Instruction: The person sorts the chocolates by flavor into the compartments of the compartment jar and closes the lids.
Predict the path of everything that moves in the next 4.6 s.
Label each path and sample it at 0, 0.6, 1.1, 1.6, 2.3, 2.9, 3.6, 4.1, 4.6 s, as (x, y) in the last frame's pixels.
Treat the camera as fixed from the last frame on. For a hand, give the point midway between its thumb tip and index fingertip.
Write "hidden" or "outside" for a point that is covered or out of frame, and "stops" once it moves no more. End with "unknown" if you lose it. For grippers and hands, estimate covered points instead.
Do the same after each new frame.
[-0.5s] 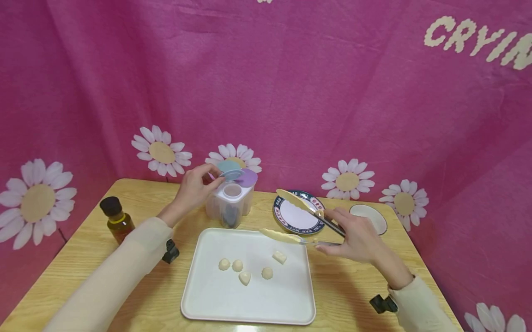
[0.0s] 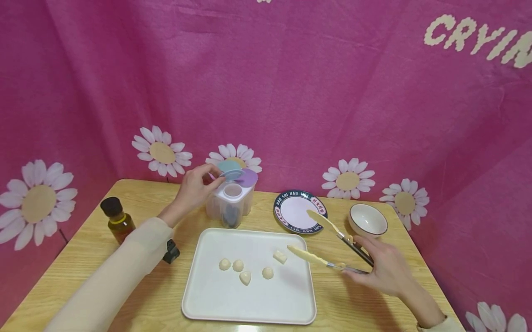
yellow-tipped metal tongs: (339, 253) (363, 269) (366, 278) (367, 280) (378, 274) stops
left hand: (228, 178) (228, 178) (228, 178) (228, 178) (228, 178) (229, 179) (231, 183) (234, 194) (235, 197)
right hand: (347, 251) (372, 271) (372, 280) (375, 269) (312, 223) (259, 184) (243, 182) (243, 194) (242, 197)

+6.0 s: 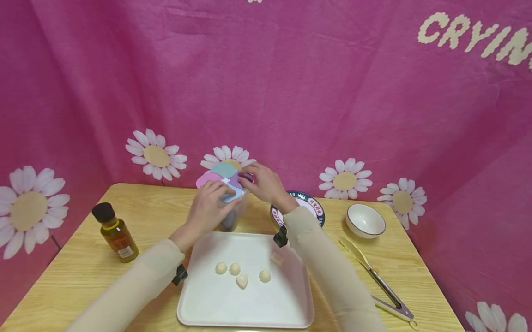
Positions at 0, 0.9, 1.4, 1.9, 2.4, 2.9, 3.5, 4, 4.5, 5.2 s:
left hand: (243, 197) (227, 191) (226, 187) (227, 190) (227, 189) (227, 189) (232, 185) (233, 181) stops
right hand: (243, 176) (251, 189) (249, 195) (243, 196) (243, 196) (243, 193) (249, 183) (255, 183) (292, 211) (351, 260)

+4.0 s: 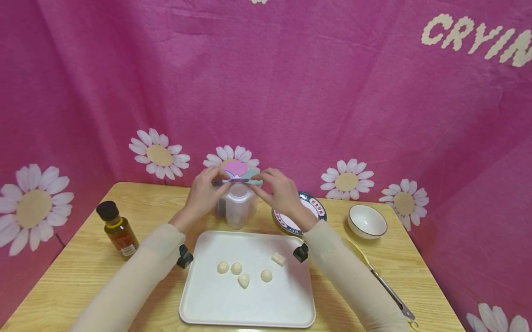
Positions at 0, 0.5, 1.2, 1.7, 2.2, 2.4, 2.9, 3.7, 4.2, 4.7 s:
yellow-tipped metal tongs: (376, 274) (376, 274) (376, 274) (363, 280) (364, 279) (364, 279) (361, 271) (329, 268) (317, 269) (314, 269)
right hand: (257, 183) (294, 211) (353, 261) (366, 277) (369, 284) (369, 284) (366, 272) (336, 268) (328, 269) (324, 270)

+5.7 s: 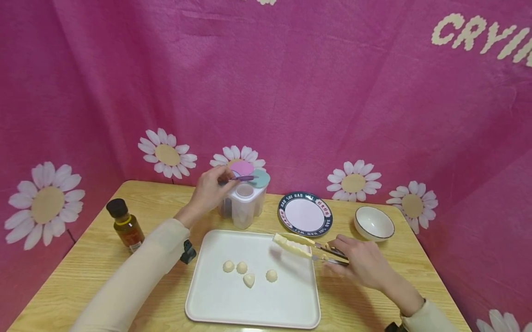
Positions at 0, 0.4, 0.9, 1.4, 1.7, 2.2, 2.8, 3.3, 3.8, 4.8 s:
yellow-tipped metal tongs: (316, 252) (307, 223) (284, 199) (279, 196) (281, 197) (308, 227) (313, 271) (309, 282) (309, 284) (288, 213)
rectangular white chocolate: (280, 239) (272, 210) (252, 191) (247, 188) (243, 219) stops
round white chocolate: (271, 275) (271, 275) (271, 275) (271, 275) (271, 275) (271, 275) (271, 275) (271, 275) (270, 276) (255, 202)
right hand: (326, 254) (318, 225) (297, 205) (292, 201) (295, 203) (317, 228) (323, 270) (320, 281) (319, 284) (304, 218)

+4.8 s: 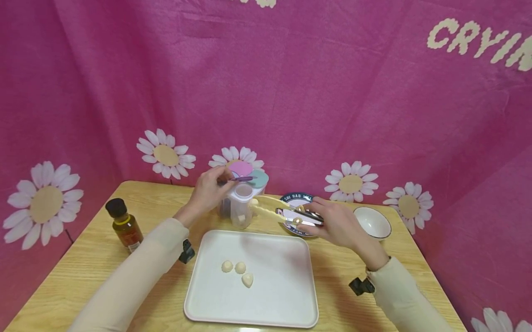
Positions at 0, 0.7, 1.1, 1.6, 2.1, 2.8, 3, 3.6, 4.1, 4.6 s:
yellow-tipped metal tongs: (287, 213) (278, 198) (286, 209) (294, 244) (290, 276) (285, 283) (285, 283) (294, 247) (287, 208) (280, 192)
round white chocolate: (254, 202) (243, 212) hidden hidden hidden hidden hidden hidden hidden hidden
heart-shaped white chocolate: (247, 279) (247, 279) (247, 279) (247, 279) (247, 279) (247, 279) (247, 278) (257, 236) (253, 197) (247, 184)
right hand: (302, 218) (291, 202) (300, 213) (309, 246) (302, 274) (296, 283) (297, 282) (307, 248) (300, 214) (293, 199)

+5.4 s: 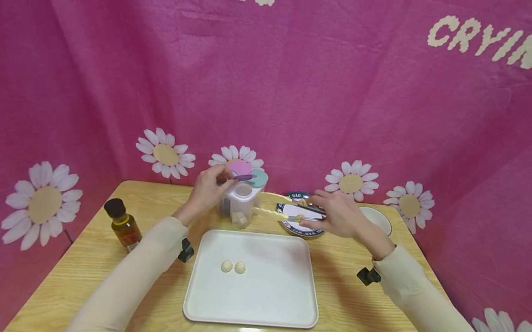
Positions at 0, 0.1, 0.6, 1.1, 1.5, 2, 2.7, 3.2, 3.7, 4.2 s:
yellow-tipped metal tongs: (290, 209) (293, 215) (291, 245) (278, 266) (275, 269) (276, 269) (283, 246) (283, 206) (279, 196) (284, 209)
round white chocolate: (239, 267) (239, 267) (239, 267) (239, 267) (239, 267) (240, 267) (247, 240) (247, 196) hidden hidden
right hand: (305, 214) (306, 218) (303, 245) (291, 264) (288, 267) (288, 267) (297, 248) (297, 211) (292, 201) (296, 215)

